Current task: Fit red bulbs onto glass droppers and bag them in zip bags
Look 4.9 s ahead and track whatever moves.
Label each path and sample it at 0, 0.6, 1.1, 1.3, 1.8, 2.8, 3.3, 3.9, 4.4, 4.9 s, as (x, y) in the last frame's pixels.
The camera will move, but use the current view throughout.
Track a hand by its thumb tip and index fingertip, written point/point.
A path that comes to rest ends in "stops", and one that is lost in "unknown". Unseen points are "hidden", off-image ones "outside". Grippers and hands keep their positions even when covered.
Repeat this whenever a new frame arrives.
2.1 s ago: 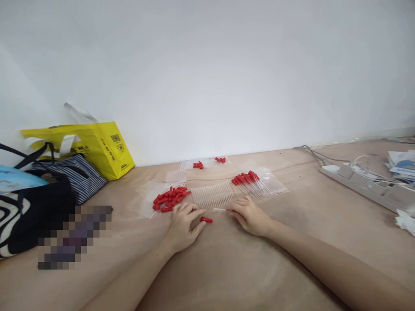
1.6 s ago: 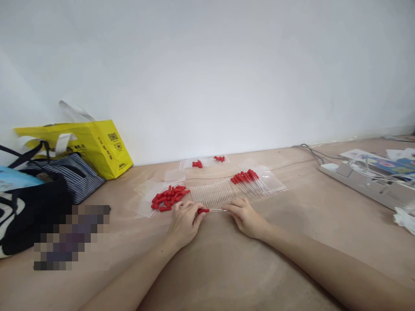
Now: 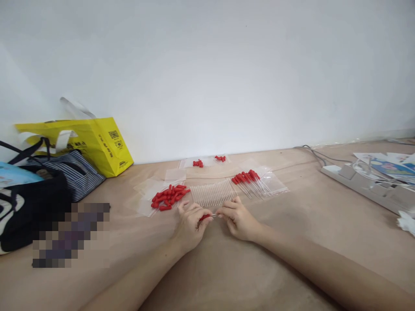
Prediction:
red rubber bulb: (205, 218) (208, 209) (237, 177) hidden hidden hidden hidden hidden hidden hidden
left hand: (211, 217)/(212, 219) (208, 217)/(207, 204) (183, 200)/(182, 196) (183, 200)/(181, 195) (182, 195)/(181, 190) (189, 193)/(185, 193) (200, 215)/(201, 214) (206, 214)/(209, 215) stops
right hand: (224, 216)/(215, 219) (226, 209)/(225, 212) (241, 182)/(241, 183) (238, 182)/(239, 184) (236, 186)/(236, 186) (231, 217)/(234, 214) (234, 208)/(237, 209) (235, 210)/(225, 209) (229, 213)/(218, 209) (225, 215)/(217, 213)

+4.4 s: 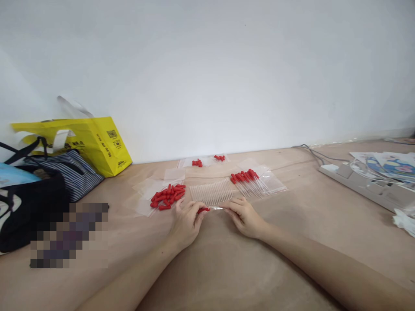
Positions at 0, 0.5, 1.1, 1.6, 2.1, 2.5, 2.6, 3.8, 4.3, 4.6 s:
red rubber bulb: (204, 210) (204, 211) (205, 217) (206, 219) (223, 193) (233, 178) (231, 179) hidden hidden hidden
left hand: (204, 211)/(207, 211) (206, 211)/(209, 213) (211, 216)/(211, 220) (212, 218)/(213, 220) (207, 213)/(214, 212) (182, 198)/(179, 190) (180, 198)/(177, 189) (203, 215)/(205, 216) (209, 216)/(212, 214) (206, 211)/(210, 212)
right hand: (228, 212)/(218, 208) (225, 214)/(216, 212) (224, 215)/(219, 218) (219, 216)/(215, 221) (220, 215)/(216, 219) (237, 184)/(236, 183) (236, 184)/(235, 182) (232, 206)/(234, 210) (230, 215)/(233, 213) (226, 209)/(228, 211)

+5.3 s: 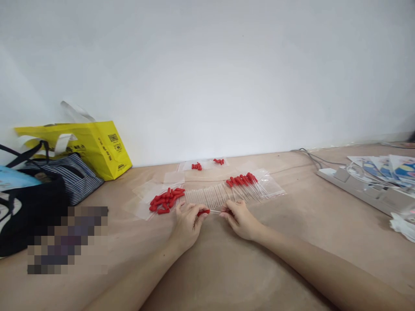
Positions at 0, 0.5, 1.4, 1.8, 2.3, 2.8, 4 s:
red rubber bulb: (204, 212) (207, 219) (205, 219) (203, 220) (202, 214) (227, 183) hidden
left hand: (205, 212)/(208, 213) (209, 218)/(211, 220) (207, 222)/(208, 218) (207, 220)/(209, 221) (206, 217)/(207, 214) (182, 201)/(180, 197) (196, 213)/(194, 216)
right hand: (223, 214)/(223, 217) (223, 216)/(223, 222) (220, 217)/(219, 221) (222, 216)/(222, 223) (220, 216)/(221, 222) (230, 189)/(231, 189) (229, 209)/(231, 209)

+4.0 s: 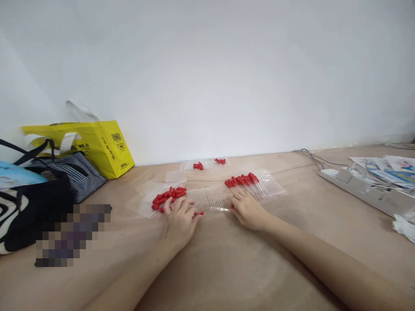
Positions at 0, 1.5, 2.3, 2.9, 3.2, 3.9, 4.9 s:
red rubber bulb: (199, 213) (207, 219) (205, 221) (220, 191) (227, 184) (224, 187) (224, 187)
glass dropper tube: (221, 209) (217, 218) (216, 219) (228, 196) hidden hidden (232, 195)
left hand: (197, 212)/(196, 215) (210, 219)/(211, 222) (214, 222)/(213, 219) (195, 206)/(193, 195) (176, 199)/(174, 196) (170, 192)/(167, 193) (211, 223)/(213, 221)
right hand: (231, 209)/(232, 208) (224, 217)/(222, 223) (220, 219)/(217, 224) (229, 199)/(228, 202) (232, 189)/(233, 189) (226, 193)/(228, 193) (226, 218)/(229, 218)

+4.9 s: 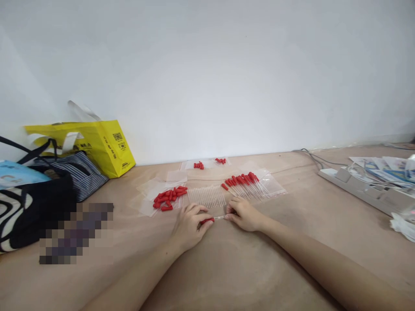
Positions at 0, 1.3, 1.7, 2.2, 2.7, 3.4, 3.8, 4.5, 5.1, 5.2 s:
red rubber bulb: (207, 220) (205, 214) (206, 215) (206, 215) (219, 185) hidden hidden hidden hidden hidden
glass dropper tube: (221, 217) (217, 213) (217, 214) (216, 214) (228, 192) hidden hidden hidden hidden hidden
glass dropper tube: hidden hidden hidden hidden hidden hidden hidden (227, 196) (219, 212) (219, 212)
left hand: (211, 221)/(214, 219) (208, 214)/(209, 215) (211, 214)/(211, 216) (212, 215)/(211, 216) (187, 198)/(188, 192) (175, 195)/(176, 191) (178, 191)/(178, 188) (198, 212)/(199, 212) (208, 215)/(210, 216) (208, 215)/(210, 215)
right hand: (227, 217)/(230, 216) (224, 214)/(219, 217) (222, 213)/(218, 219) (220, 214)/(217, 218) (230, 196)/(230, 199) (231, 188)/(233, 189) (224, 191)/(227, 193) (229, 196)/(228, 198) (227, 214)/(221, 216) (227, 214)/(221, 215)

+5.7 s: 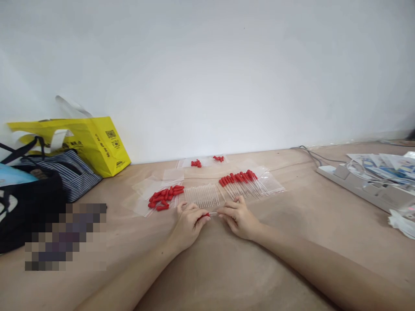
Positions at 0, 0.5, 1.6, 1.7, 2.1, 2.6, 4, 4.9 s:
glass dropper tube: hidden hidden hidden hidden hidden hidden (226, 197) (214, 211)
left hand: (208, 216)/(209, 219) (211, 219)/(211, 223) (209, 218)/(209, 222) (209, 218)/(209, 221) (209, 218)/(211, 220) (171, 195)/(170, 190) (203, 216)/(207, 214) (205, 212)/(208, 215)
right hand: (223, 215)/(216, 216) (222, 216)/(216, 221) (223, 216)/(220, 221) (223, 216)/(221, 220) (221, 215)/(220, 220) (243, 182)/(243, 187) (232, 198)/(229, 200) (228, 214)/(216, 213)

